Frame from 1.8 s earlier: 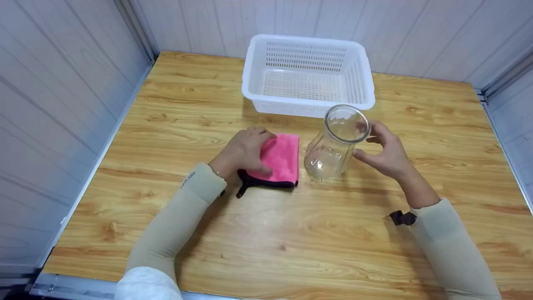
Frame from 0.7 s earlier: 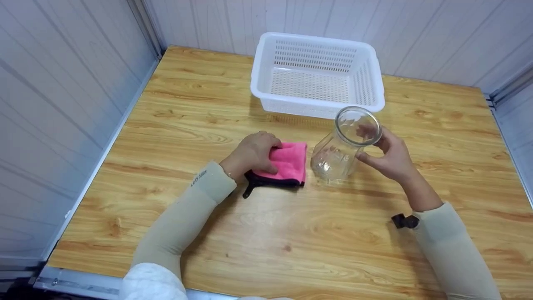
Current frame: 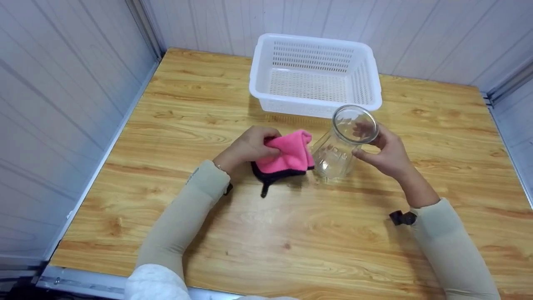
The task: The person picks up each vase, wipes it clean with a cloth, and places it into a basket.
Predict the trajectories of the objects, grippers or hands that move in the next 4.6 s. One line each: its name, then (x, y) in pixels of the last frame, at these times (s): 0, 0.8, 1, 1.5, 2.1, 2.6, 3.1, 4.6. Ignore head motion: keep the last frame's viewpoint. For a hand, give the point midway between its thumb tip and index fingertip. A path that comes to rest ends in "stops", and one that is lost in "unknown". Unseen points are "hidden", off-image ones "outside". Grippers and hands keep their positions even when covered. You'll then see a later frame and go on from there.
pink cloth with black trim: (285, 155) (316, 142) (321, 141) (327, 142) (326, 146) (317, 154) (312, 156) (326, 145)
left hand: (278, 148) (309, 132) (318, 130) (332, 133) (331, 139) (322, 149) (317, 153) (334, 129)

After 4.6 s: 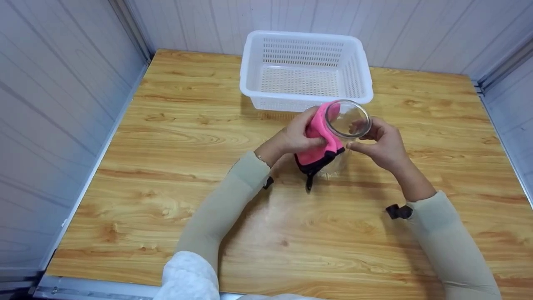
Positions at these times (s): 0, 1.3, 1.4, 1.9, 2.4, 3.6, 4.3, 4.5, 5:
pink cloth with black trim: (320, 140) (306, 154) (307, 153) (317, 146) (319, 141) (306, 152) (302, 154) (303, 153) (311, 148)
left hand: (327, 124) (314, 143) (315, 141) (322, 128) (324, 122) (314, 140) (312, 143) (313, 143) (320, 130)

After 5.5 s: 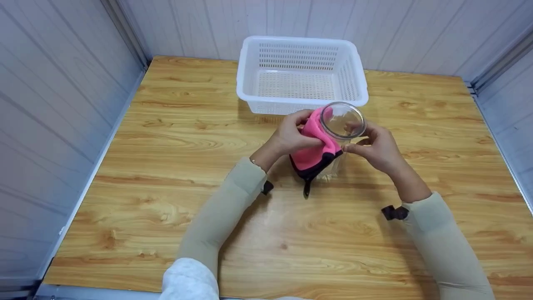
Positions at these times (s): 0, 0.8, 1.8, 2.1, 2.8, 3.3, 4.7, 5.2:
pink cloth with black trim: (316, 144) (306, 153) (302, 156) (304, 154) (314, 144) (314, 144) (306, 150) (303, 151)
left hand: (321, 127) (316, 141) (310, 143) (313, 140) (322, 127) (320, 127) (312, 135) (311, 136)

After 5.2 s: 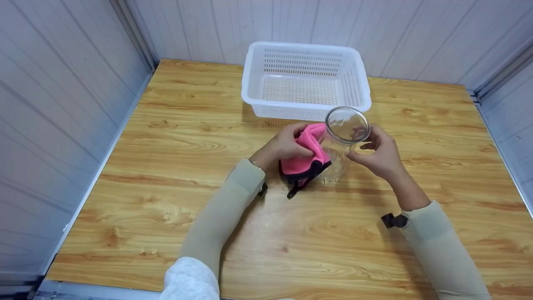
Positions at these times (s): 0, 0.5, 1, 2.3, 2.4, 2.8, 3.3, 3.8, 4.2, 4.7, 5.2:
pink cloth with black trim: (306, 155) (301, 156) (303, 156) (317, 150) (316, 151) (311, 154) (306, 157) (305, 157) (313, 155) (320, 149) (314, 155)
left hand: (314, 140) (312, 145) (315, 142) (325, 133) (325, 135) (321, 142) (316, 148) (315, 148) (322, 140) (327, 135) (321, 143)

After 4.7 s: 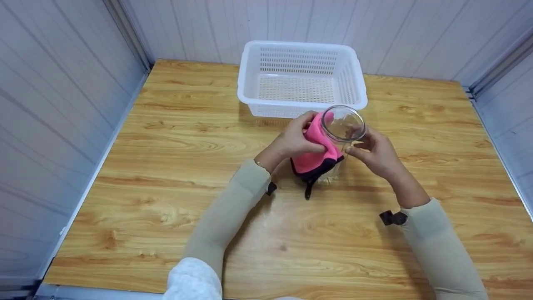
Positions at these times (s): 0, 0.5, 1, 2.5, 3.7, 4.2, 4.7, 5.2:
pink cloth with black trim: (317, 148) (311, 154) (305, 158) (317, 146) (304, 153) (299, 154) (307, 149) (315, 143)
left hand: (324, 133) (318, 141) (314, 147) (324, 128) (310, 143) (308, 144) (317, 135) (322, 127)

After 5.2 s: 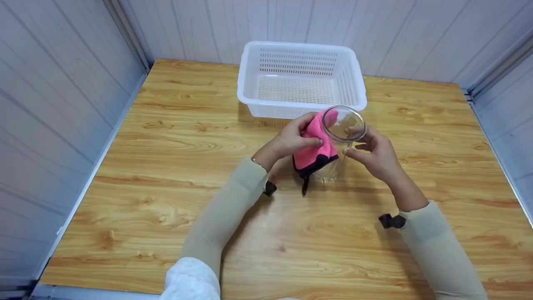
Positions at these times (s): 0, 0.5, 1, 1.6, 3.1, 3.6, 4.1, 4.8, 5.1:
pink cloth with black trim: (315, 144) (315, 147) (307, 152) (304, 155) (309, 152) (303, 156) (309, 152) (314, 147) (315, 148)
left hand: (322, 128) (321, 131) (316, 139) (315, 141) (314, 138) (310, 145) (316, 135) (321, 129) (320, 130)

